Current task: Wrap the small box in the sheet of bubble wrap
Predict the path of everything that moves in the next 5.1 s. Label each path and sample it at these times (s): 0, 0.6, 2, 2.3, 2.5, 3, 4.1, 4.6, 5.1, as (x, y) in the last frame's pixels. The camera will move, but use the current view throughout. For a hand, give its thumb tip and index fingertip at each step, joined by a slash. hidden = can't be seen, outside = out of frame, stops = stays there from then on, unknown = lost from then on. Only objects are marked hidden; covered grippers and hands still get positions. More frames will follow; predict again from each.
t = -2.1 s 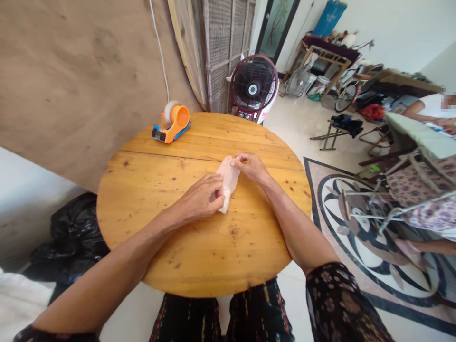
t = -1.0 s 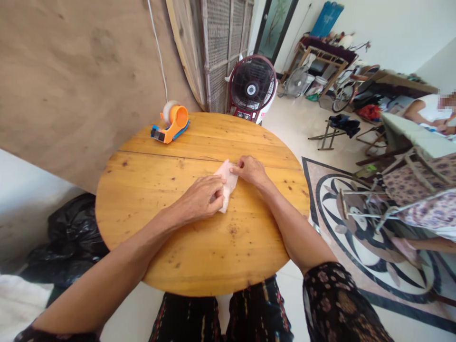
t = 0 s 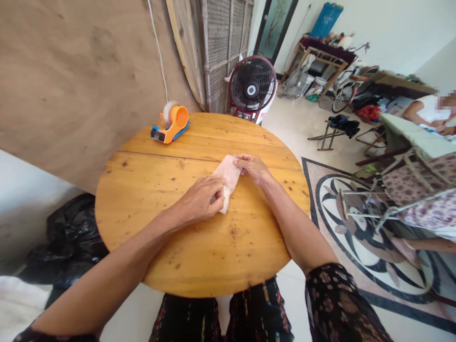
pinkish bubble wrap sheet: (227, 178) (228, 177) (222, 186) (222, 186) (220, 191) (217, 198) (210, 206) (209, 206) (208, 202)
small white box with red print: (224, 195) (225, 195) (220, 201) (221, 201) (221, 201) (217, 210) (210, 209) (210, 207) (208, 204)
left hand: (219, 198)/(218, 201) (219, 197)/(217, 202) (219, 197)/(218, 199) (218, 196)/(217, 200) (218, 196)/(217, 199) (216, 198)/(218, 199) (207, 218)/(211, 180) (215, 208)/(215, 183) (213, 210)/(214, 185)
right hand: (233, 162)/(234, 162) (234, 158)/(237, 162) (223, 172)/(229, 173) unknown

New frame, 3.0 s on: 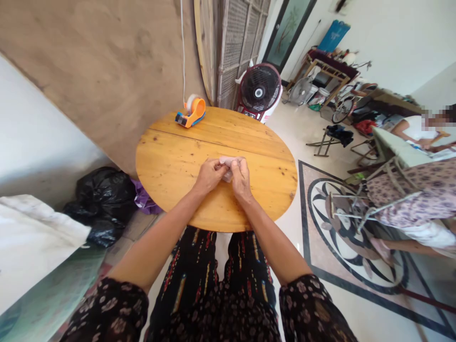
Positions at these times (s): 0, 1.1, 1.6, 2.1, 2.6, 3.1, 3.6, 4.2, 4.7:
pinkish bubble wrap sheet: (228, 165) (222, 171) (222, 170) (221, 169) (222, 173) (223, 176) (226, 175) (226, 169) (227, 169)
left hand: (227, 167)/(227, 169) (219, 180)/(223, 155) (226, 173)/(226, 157) (224, 175)/(225, 159) (219, 178)/(227, 161) (217, 179)/(227, 162) (226, 179)/(229, 164) (226, 170)/(225, 165) (217, 160)/(216, 169)
right hand: (234, 159)/(232, 162) (227, 169)/(223, 170) (227, 169)/(225, 172) (227, 178)/(221, 176) (230, 186)/(219, 177) (232, 184)/(223, 178) (233, 183)/(225, 178) (229, 179)/(229, 161) (232, 169)/(229, 163)

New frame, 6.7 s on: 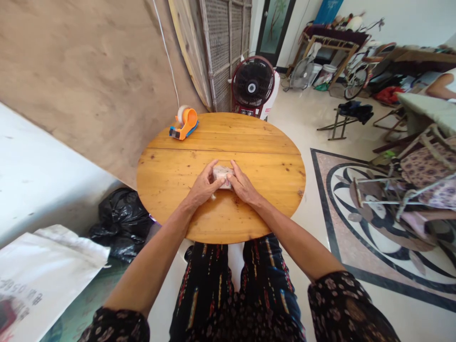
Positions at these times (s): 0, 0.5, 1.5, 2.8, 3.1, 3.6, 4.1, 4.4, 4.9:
left hand: (225, 179)/(219, 160) (227, 177)/(219, 160) (223, 177)/(222, 165) (219, 175)/(220, 166) (219, 175)/(222, 167) (220, 174)/(222, 167) (191, 158)/(203, 161) stops
right hand: (227, 174)/(226, 161) (226, 174)/(225, 163) (224, 178)/(218, 174) (230, 185)/(224, 172) (225, 190)/(220, 173) (240, 168)/(235, 165) (254, 162)/(247, 165) stops

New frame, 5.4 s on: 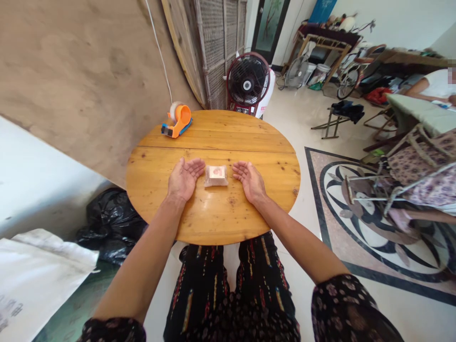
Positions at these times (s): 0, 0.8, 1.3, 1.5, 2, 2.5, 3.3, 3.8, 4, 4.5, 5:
left hand: (182, 156)/(199, 160) (184, 156)/(199, 161) (187, 157)/(199, 162) (194, 161)/(201, 162) (199, 164)/(202, 163) (199, 164)/(202, 163) (203, 166)/(204, 164) stops

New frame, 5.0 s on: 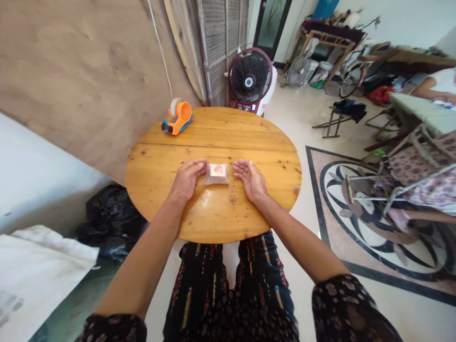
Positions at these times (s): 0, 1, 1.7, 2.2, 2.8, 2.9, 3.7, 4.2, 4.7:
left hand: (205, 164)/(207, 162) (208, 167)/(206, 164) (215, 174)/(215, 167) (215, 175)/(216, 170) (215, 175)/(217, 170) (215, 175)/(217, 170) (214, 174)/(216, 171) (211, 175)/(217, 167) (213, 176)/(218, 166)
right hand: (249, 159)/(241, 162) (244, 161)/(238, 163) (220, 185)/(223, 167) (222, 185)/(222, 169) (221, 185)/(222, 171) (222, 185)/(221, 171) (222, 186)/(220, 170) stops

